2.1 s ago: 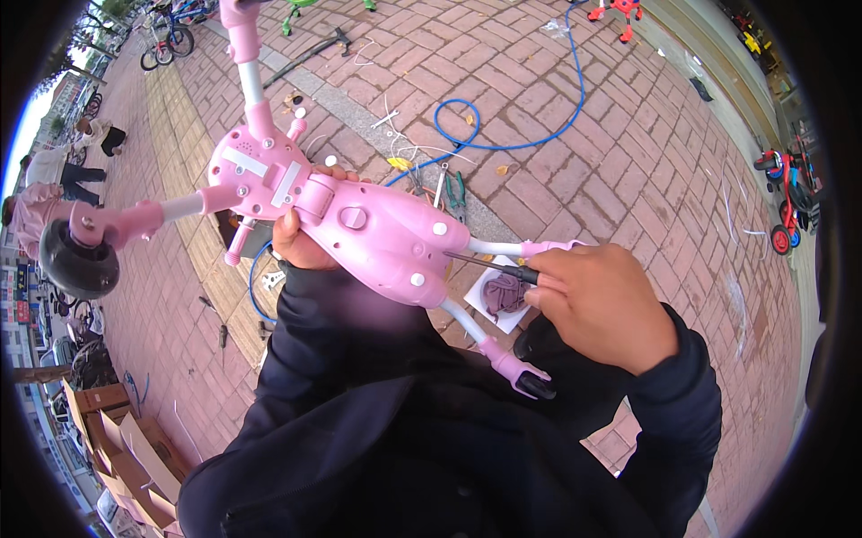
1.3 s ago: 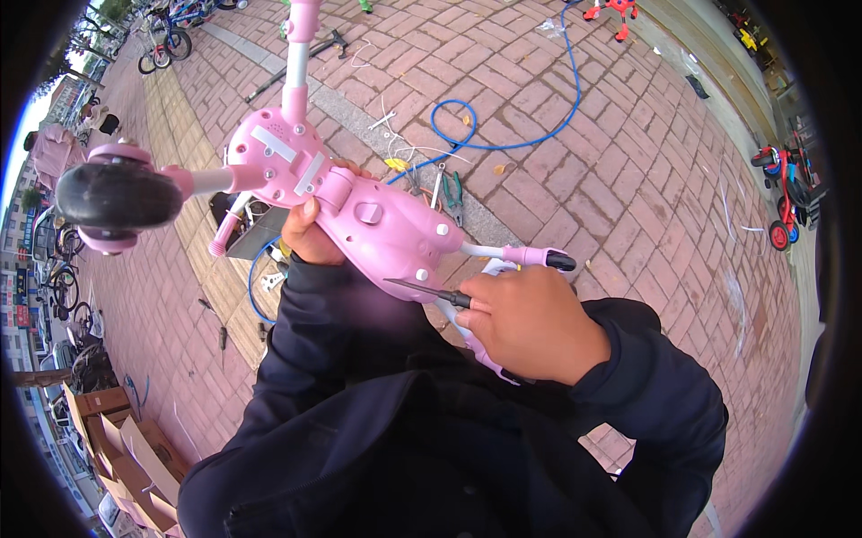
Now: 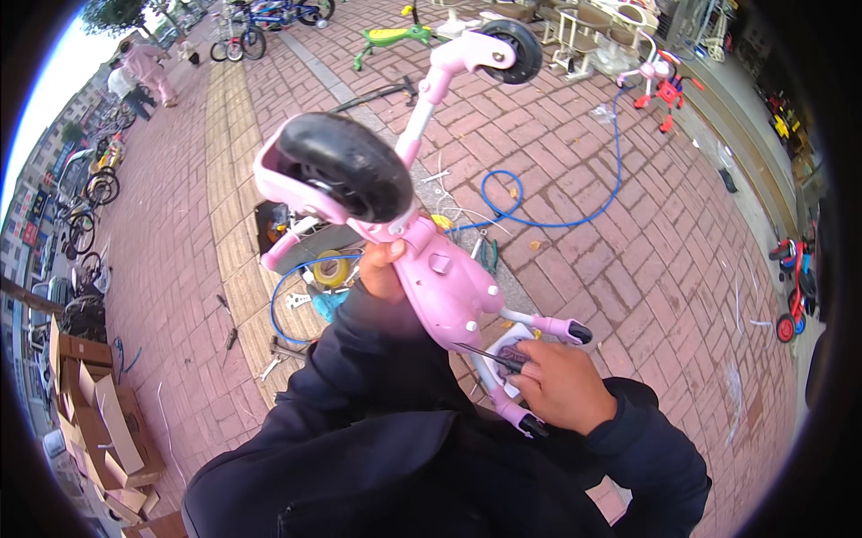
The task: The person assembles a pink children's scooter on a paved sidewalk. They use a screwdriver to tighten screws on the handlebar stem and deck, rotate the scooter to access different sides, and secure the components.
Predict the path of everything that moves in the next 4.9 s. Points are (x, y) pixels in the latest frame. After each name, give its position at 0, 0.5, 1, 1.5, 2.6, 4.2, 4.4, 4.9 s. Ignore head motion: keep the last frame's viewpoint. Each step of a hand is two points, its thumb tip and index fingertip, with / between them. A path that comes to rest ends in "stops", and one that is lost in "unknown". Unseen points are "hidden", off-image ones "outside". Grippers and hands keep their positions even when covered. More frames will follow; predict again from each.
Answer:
pink children's scooter: (422, 242) (422, 263) (426, 248) (426, 281) (433, 272) (427, 246) (432, 247) (449, 225)
screwdriver with orange and black handle: (506, 360) (508, 359) (538, 285) (489, 291) (473, 285) (467, 260) (481, 258) (530, 262)
left hand: (398, 249)/(428, 216) (403, 253)/(426, 214) (398, 251)/(419, 209) (401, 253)/(422, 215) (414, 258)/(437, 215) (415, 278)/(445, 228) (392, 249)/(442, 217) (366, 204)/(442, 170)
right hand: (515, 377)/(523, 366) (517, 362)/(522, 372) (550, 318)/(550, 294) (499, 315)/(498, 286) (504, 315)/(495, 276) (517, 306)/(499, 254) (522, 304)/(509, 250) (546, 298)/(548, 262)

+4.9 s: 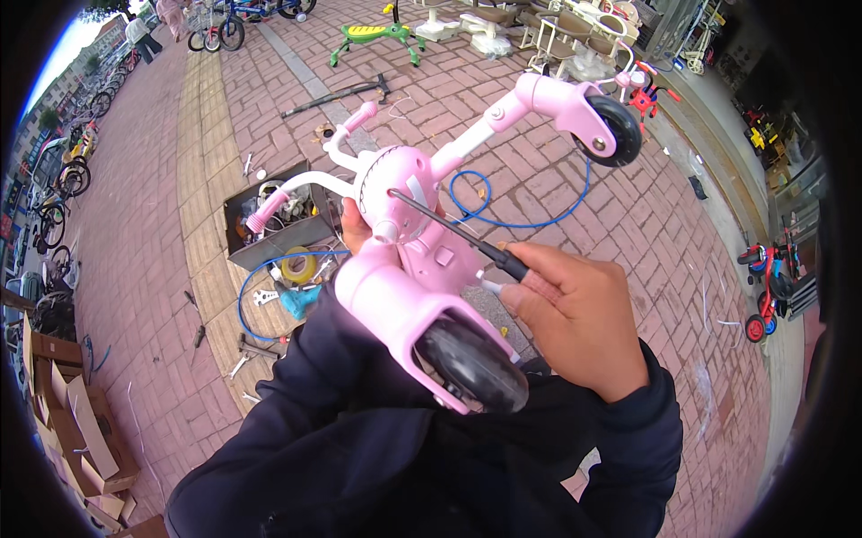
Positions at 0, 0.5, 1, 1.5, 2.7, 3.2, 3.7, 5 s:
pink children's scooter: (420, 222) (418, 223) (436, 216) (457, 218) (442, 214) (462, 218) (469, 245) (454, 228)
screwdriver with orange and black handle: (501, 258) (527, 274) (524, 274) (530, 278) (506, 298) (483, 327) (448, 333) (505, 327)
left hand: (339, 199)/(415, 168) (359, 200)/(427, 178) (403, 181)/(438, 180) (441, 180)/(460, 185) (423, 173)/(441, 174) (442, 180)/(456, 179) (456, 214)/(458, 212) (432, 323)/(421, 300)
right hand: (517, 293)/(518, 259) (529, 308)/(536, 273) (519, 298)/(536, 268) (526, 296)/(535, 276) (501, 318)/(502, 314) (450, 364)/(471, 355) (426, 360)/(437, 345) (522, 341)/(519, 325)

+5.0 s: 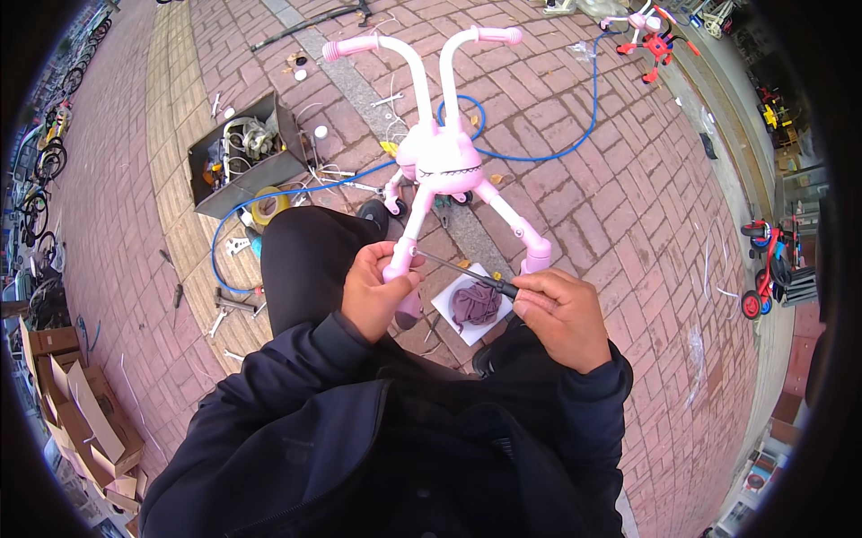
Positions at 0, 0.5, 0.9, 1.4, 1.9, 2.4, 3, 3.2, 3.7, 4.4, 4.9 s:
pink children's scooter: (442, 161) (442, 163) (443, 164) (444, 164) (444, 168) (445, 175) (433, 173) (420, 139) (430, 130) (439, 144) (422, 131)
screwdriver with orange and black handle: (501, 285) (494, 290) (485, 294) (496, 276) (492, 281) (546, 236) (542, 235) (546, 240) (503, 252) (498, 263) (471, 245)
left hand: (414, 276)/(402, 247) (415, 276)/(402, 249) (420, 268)/(404, 251) (418, 268)/(403, 254) (416, 268)/(401, 254) (418, 275)/(404, 252) (492, 235)/(503, 250) (454, 179)/(469, 200) (402, 163)/(422, 194) (406, 190)/(423, 219) (376, 163)/(400, 192)
right hand: (521, 305)/(518, 283) (514, 319)/(511, 294) (510, 329)/(500, 306) (511, 302)/(509, 270) (504, 297)/(506, 280) (555, 241)/(541, 254) (548, 247)/(541, 251) (553, 258)/(551, 244) (517, 271)/(510, 255) (512, 277)/(505, 265) (485, 257)/(474, 247)

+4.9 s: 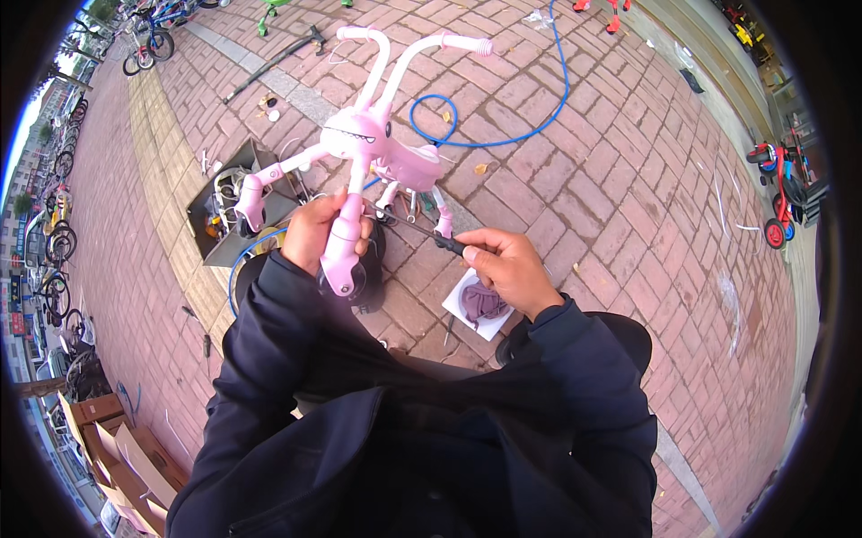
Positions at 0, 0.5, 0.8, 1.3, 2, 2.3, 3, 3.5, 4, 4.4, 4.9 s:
pink children's scooter: (374, 145) (350, 141) (349, 141) (352, 145) (341, 146) (341, 146) (340, 145) (340, 146) (349, 149) (356, 154) (358, 153)
screwdriver with orange and black handle: (450, 243) (431, 237) (430, 237) (426, 233) (420, 241) (421, 239) (423, 235) (423, 234) (414, 245) stops
left hand: (339, 187)/(370, 209) (314, 179)/(348, 196) (313, 180)/(348, 196) (320, 189)/(357, 207) (307, 190)/(344, 207) unknown
right hand: (466, 253)/(455, 244) (444, 245)/(433, 235) (440, 248)/(430, 235) (436, 247)/(432, 231) (418, 257)/(428, 240) (419, 255)/(429, 241) (421, 251)/(429, 233) (422, 249)/(430, 230) (419, 257)/(438, 258) (419, 252)/(445, 252) (418, 251)/(440, 249)

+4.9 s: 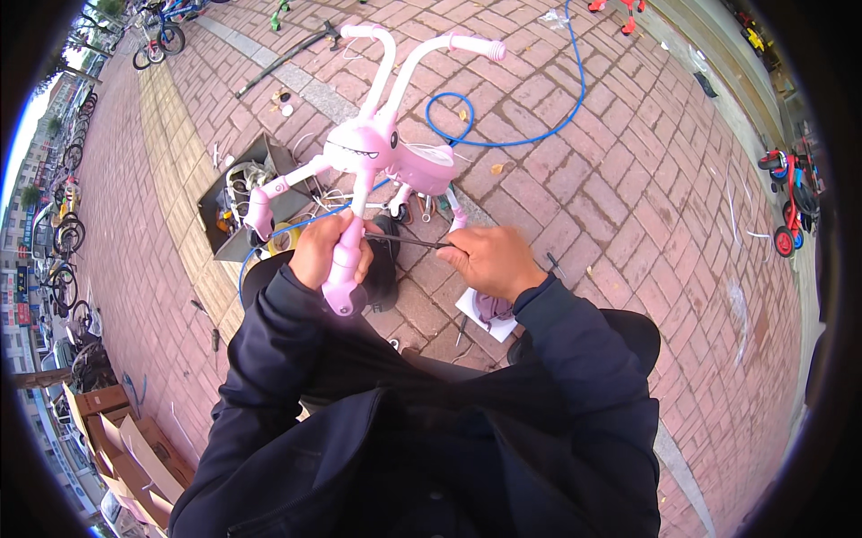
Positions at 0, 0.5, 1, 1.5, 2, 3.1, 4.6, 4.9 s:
pink children's scooter: (377, 152) (376, 155) (379, 155) (394, 138) (441, 157) (488, 176) (327, 190) (266, 231)
screwdriver with orange and black handle: (436, 245) (447, 246) (442, 261) (466, 211) (531, 213) (599, 218) (547, 229) (558, 227)
left hand: (344, 209)/(375, 235) (348, 210)/(379, 234) (361, 219)/(386, 239) (417, 167)/(439, 188) (511, 211)/(517, 225) (482, 139)/(490, 134) (218, 181)/(233, 153) (165, 230)/(182, 194)
right hand: (437, 253)/(459, 250) (442, 254)/(459, 250) (445, 261)/(458, 287) (438, 252)/(465, 211) (500, 250)/(521, 211) (584, 239)/(597, 218) (531, 235)/(546, 259) (545, 229)/(545, 256)

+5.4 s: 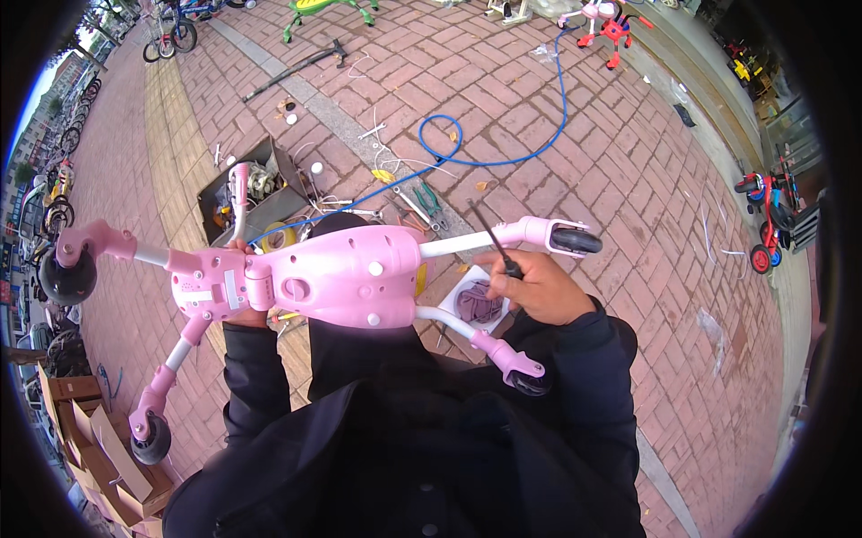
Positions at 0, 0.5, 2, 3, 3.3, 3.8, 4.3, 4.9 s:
pink children's scooter: (283, 284) (315, 268) (375, 273) (370, 284) (376, 285) (386, 280) stops
screwdriver with orange and black handle: (509, 262) (519, 239) (481, 279) (481, 282) (473, 286) (439, 282) (440, 280) (438, 273)
left hand: (224, 259)/(231, 244) (310, 304)/(321, 305) (404, 275)/(386, 229) (412, 266)/(392, 235) stops
right hand: (491, 279)/(486, 276) (496, 241)/(489, 204) (487, 326)/(500, 305) (490, 308)/(523, 280) (474, 323)/(508, 290) (441, 327)/(463, 309) (439, 320)/(462, 300) (430, 315)/(457, 286)

